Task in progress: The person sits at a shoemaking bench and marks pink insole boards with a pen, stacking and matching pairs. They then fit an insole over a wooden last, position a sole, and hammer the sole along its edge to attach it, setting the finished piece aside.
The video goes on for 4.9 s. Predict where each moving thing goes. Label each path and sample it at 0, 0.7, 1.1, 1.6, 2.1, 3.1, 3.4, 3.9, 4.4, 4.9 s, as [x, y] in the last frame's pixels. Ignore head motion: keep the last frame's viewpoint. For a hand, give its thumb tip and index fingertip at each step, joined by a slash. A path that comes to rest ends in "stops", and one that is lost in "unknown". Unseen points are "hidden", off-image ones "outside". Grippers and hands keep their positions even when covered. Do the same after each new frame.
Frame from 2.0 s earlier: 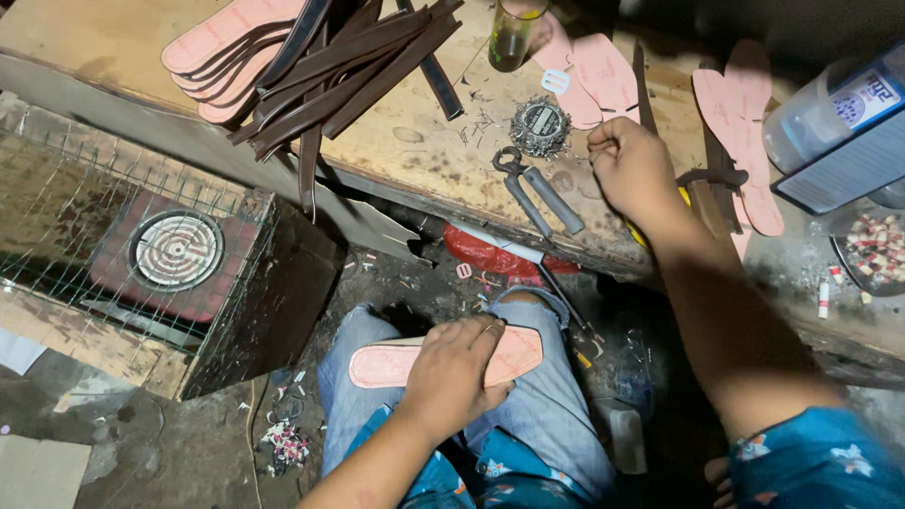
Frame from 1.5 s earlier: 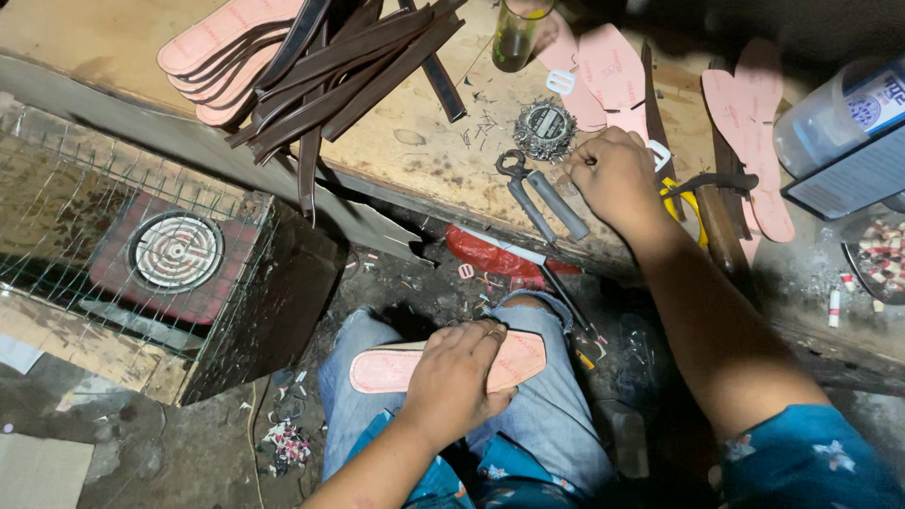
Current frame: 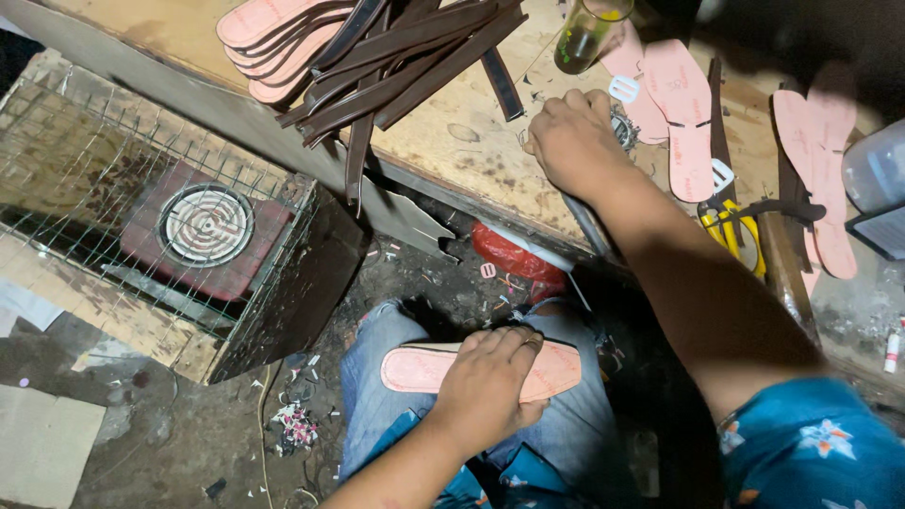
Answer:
wooden shoe last with pink insole: [481, 369] [475, 360] [471, 355] [468, 354] [466, 352] [469, 344] stops
wooden-handled hammer: [783, 264] [783, 264] [783, 264] [783, 264] [783, 264] [609, 393] [600, 395] [602, 412] [613, 413] [634, 394]
left hand: [540, 407]/[538, 339] [533, 398]/[531, 329] [531, 391]/[531, 328] [532, 390]/[532, 326] [529, 388]/[532, 328] [525, 381]/[526, 323] [524, 380]/[524, 323] [528, 385]/[527, 324] [529, 385]/[526, 328] [530, 387]/[527, 317]
right hand: [533, 142]/[538, 141] [555, 252]/[548, 242] [562, 356]/[561, 353] [553, 350]/[555, 346] [535, 357]/[542, 350] [603, 425]/[606, 412] [588, 430]/[603, 431] [592, 446]/[606, 404] [602, 447]/[614, 387] [621, 428]/[649, 372]

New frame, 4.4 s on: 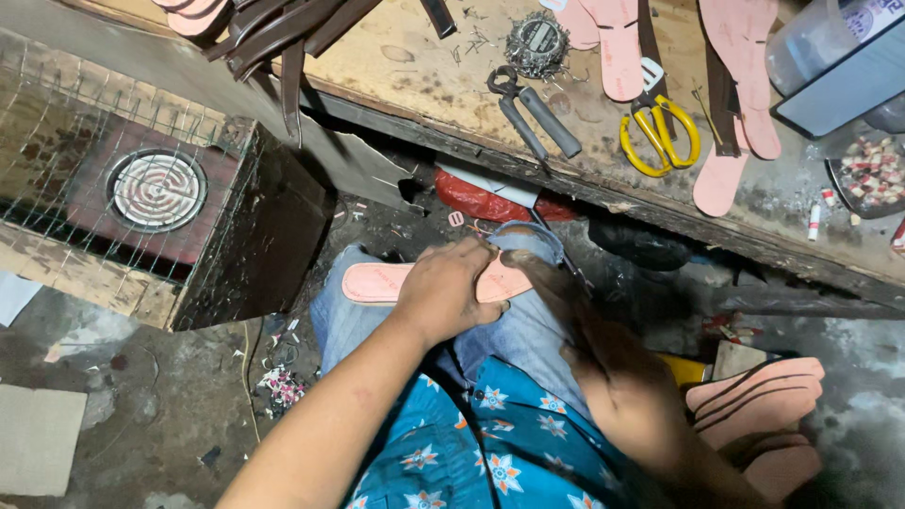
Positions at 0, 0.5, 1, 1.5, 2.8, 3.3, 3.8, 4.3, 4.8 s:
wooden shoe last with pink insole: [437, 280] [438, 276] [443, 280] [449, 311] [341, 277] [351, 311] [369, 260] [416, 251] [437, 269]
wooden-handled hammer: [567, 308] [587, 291] [700, 246] [591, 281] [665, 196] [742, 148] [665, 207] [549, 255] [588, 275]
left hand: [498, 312]/[491, 259] [500, 314]/[490, 248] [451, 245]/[447, 197] [458, 272]/[456, 227] [265, 218]/[289, 203] [347, 277]/[342, 236] [266, 232]/[276, 214] [318, 263]/[335, 257] [361, 279]/[367, 231]
right hand: [568, 355]/[575, 299] [586, 337]/[607, 282] [658, 304]/[702, 269] [584, 312]/[568, 289] [657, 231]/[684, 194] [730, 181]/[767, 161] [613, 241]/[616, 216] [511, 277]/[500, 229] [552, 285]/[546, 249]

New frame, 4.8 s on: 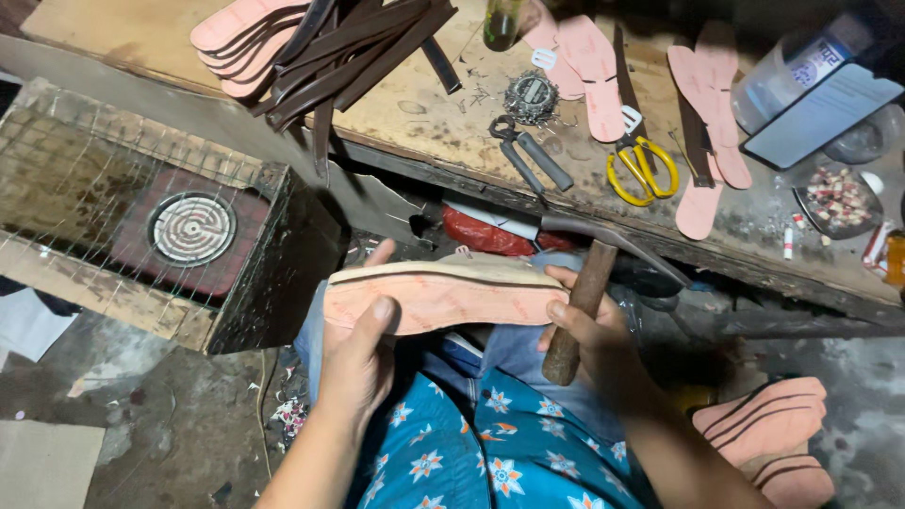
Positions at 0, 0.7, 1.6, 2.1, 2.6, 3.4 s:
wooden shoe last with pink insole: [447, 294] [504, 252] [508, 253] [513, 255] [535, 260] [508, 263]
wooden-handled hammer: [585, 294] [628, 352] [622, 345] [622, 350] [683, 328] [688, 224]
left hand: [380, 301]/[383, 258] [487, 224]/[457, 190] [500, 232]/[471, 198] [507, 235]/[479, 199] [514, 231]/[519, 214] [493, 246]/[492, 220]
right hand: [554, 308]/[548, 276] [630, 372]/[637, 328] [624, 376]/[631, 338] [612, 369]/[617, 331] [654, 366]/[656, 314] [689, 258]/[700, 206]

